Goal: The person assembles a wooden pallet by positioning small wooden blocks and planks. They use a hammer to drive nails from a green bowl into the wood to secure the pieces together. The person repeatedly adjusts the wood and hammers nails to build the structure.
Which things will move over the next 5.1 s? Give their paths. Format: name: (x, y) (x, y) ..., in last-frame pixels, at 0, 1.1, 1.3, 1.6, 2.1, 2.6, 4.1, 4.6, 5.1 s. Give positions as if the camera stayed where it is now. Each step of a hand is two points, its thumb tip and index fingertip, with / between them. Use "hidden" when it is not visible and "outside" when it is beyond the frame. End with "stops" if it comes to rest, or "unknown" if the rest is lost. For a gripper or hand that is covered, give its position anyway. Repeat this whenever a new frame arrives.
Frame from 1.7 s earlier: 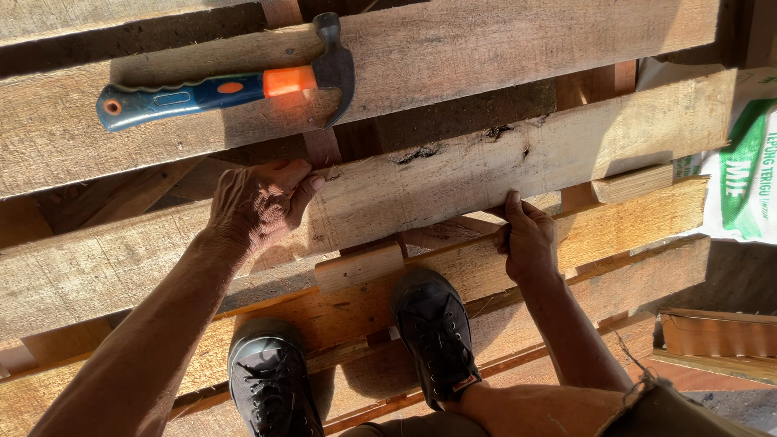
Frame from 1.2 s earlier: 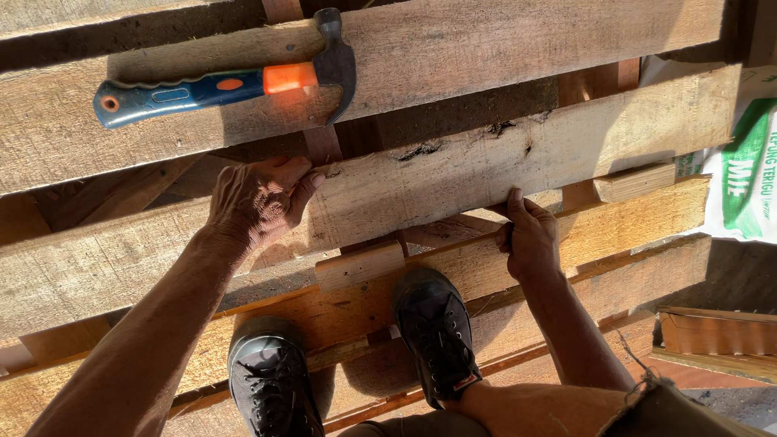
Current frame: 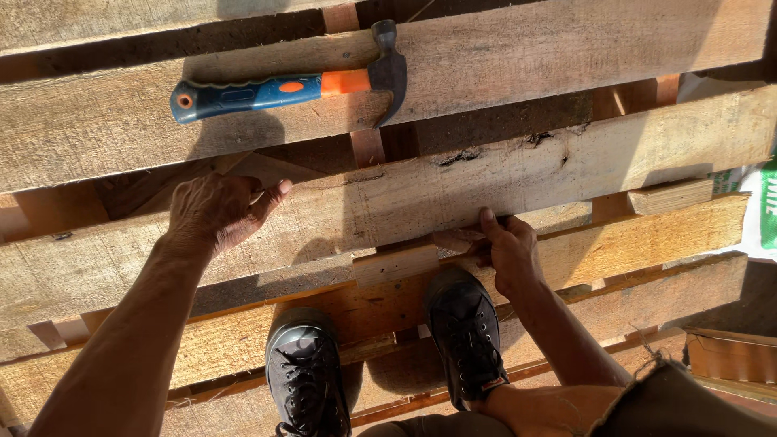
long pale plank with dark knots: (407, 199) (408, 201) (401, 199) (385, 205) stops
steel nail: hidden hidden hidden hidden hidden hidden (335, 119) (366, 153) (383, 187)
left hand: (286, 182)/(256, 207) (287, 186)/(249, 215) (285, 191)/(250, 192) (198, 192)/(182, 195) (216, 213)/(196, 219) (279, 138)/(251, 102) (338, 133)/(343, 148) (361, 170)/(369, 177) (373, 201)/(378, 212)
right hand: (485, 209)/(479, 226) (483, 211)/(481, 227) (485, 209)/(482, 225) (485, 211)/(491, 225) (392, 214)/(394, 176) (403, 63)/(402, 48) (380, 137)/(376, 128) (422, 172)/(403, 165) (430, 200)/(412, 194)

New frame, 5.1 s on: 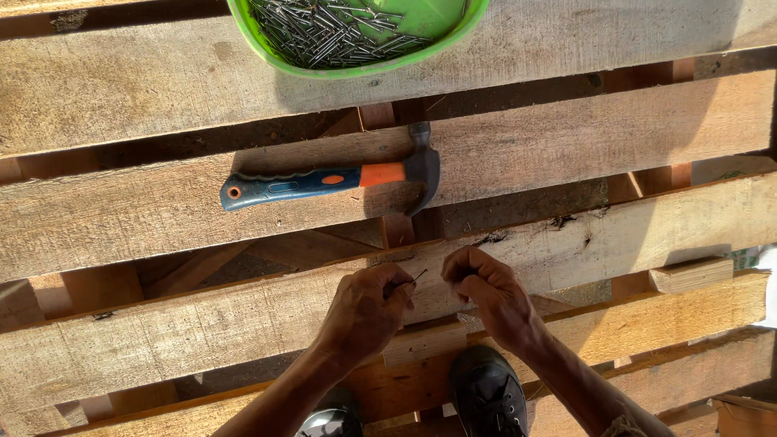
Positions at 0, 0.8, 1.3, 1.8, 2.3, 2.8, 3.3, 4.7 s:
claw hammer with blue and orange handle: (347, 178) (350, 179) (351, 246) (372, 346) (347, 328) (329, 360) (351, 400) (346, 325)
left hand: (409, 286)/(414, 297) (374, 186)/(357, 152) (358, 264)/(345, 261) (386, 364)/(370, 356) (359, 343)/(345, 339) (333, 382)/(325, 361) (356, 426)/(350, 395) (354, 359)/(330, 360)
right hand: (465, 287)/(447, 281) (428, 260)/(426, 259) (415, 273)/(412, 269) (417, 277)/(407, 274) (414, 276)/(412, 270) (450, 261)/(433, 262) stops

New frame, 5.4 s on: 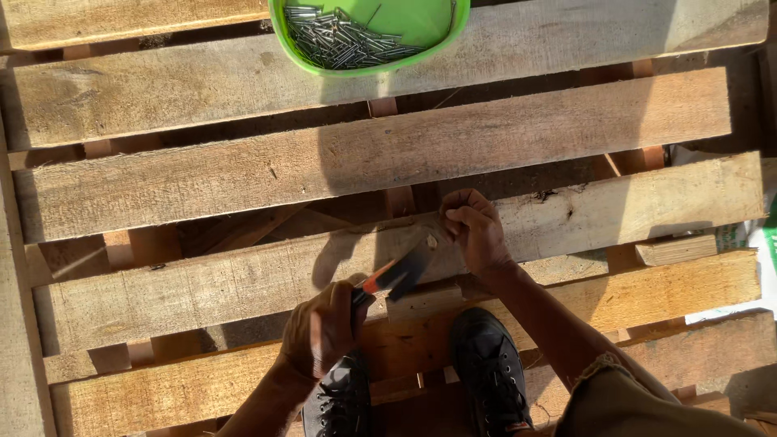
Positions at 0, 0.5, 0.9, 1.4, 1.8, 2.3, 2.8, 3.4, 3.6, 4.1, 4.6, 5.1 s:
claw hammer with blue and orange handle: (364, 290) (359, 267) (353, 281) (333, 291) (359, 313) (360, 302) (347, 297) (368, 303) (373, 308) (373, 298) (328, 265) (317, 254)
small wooden block: (425, 302) (425, 302) (425, 302) (425, 302) (425, 302) (425, 302) (425, 302) (425, 302) (426, 303) (428, 303) (422, 298) (574, 246)
steel nail: hidden (483, 192) (448, 238) (422, 260) hidden hidden hidden (434, 260) hidden hidden hidden hidden
left hand: (367, 295)/(352, 297) (364, 292)/(342, 291) (360, 297)/(334, 303) (336, 308)/(320, 316) (362, 329)/(337, 335) (363, 327)/(333, 331) (352, 324)/(332, 330) (363, 323)/(342, 322) (371, 333)/(348, 327) (367, 321)/(342, 313) (332, 285)/(310, 293) (322, 273)/(293, 282)
right hand: (456, 211)/(450, 205) (476, 208)/(476, 200) (460, 239)/(452, 234) (419, 258)/(421, 258) (431, 254)/(426, 264) (427, 260)/(418, 261) (447, 233)/(443, 234) (450, 231)/(446, 230) (453, 234)/(447, 230) (461, 285)/(474, 286) (449, 295)/(460, 282) (619, 253)/(596, 240)

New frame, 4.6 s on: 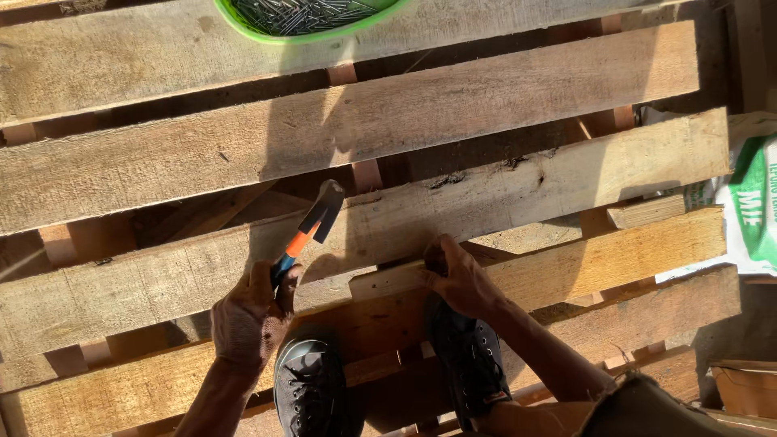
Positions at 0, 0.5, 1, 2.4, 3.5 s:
claw hammer with blue and orange handle: (290, 255) (280, 244) (277, 243) (282, 247) outside
small wooden block: (391, 282) (539, 218) (654, 226) outside outside
small wooden block: (646, 211) (646, 211) (641, 207) outside outside
green bowl of nails: (310, 15) (310, 15) (310, 15) outside (608, 16)
left hand: (296, 275)/(272, 285) (286, 263)/(256, 275) (284, 261)/(252, 276) (288, 259)/(261, 277) outside
right hand: (420, 277)/(431, 263) (584, 222)/(562, 210) (667, 196)/(673, 212) outside (639, 98)/(641, 101)

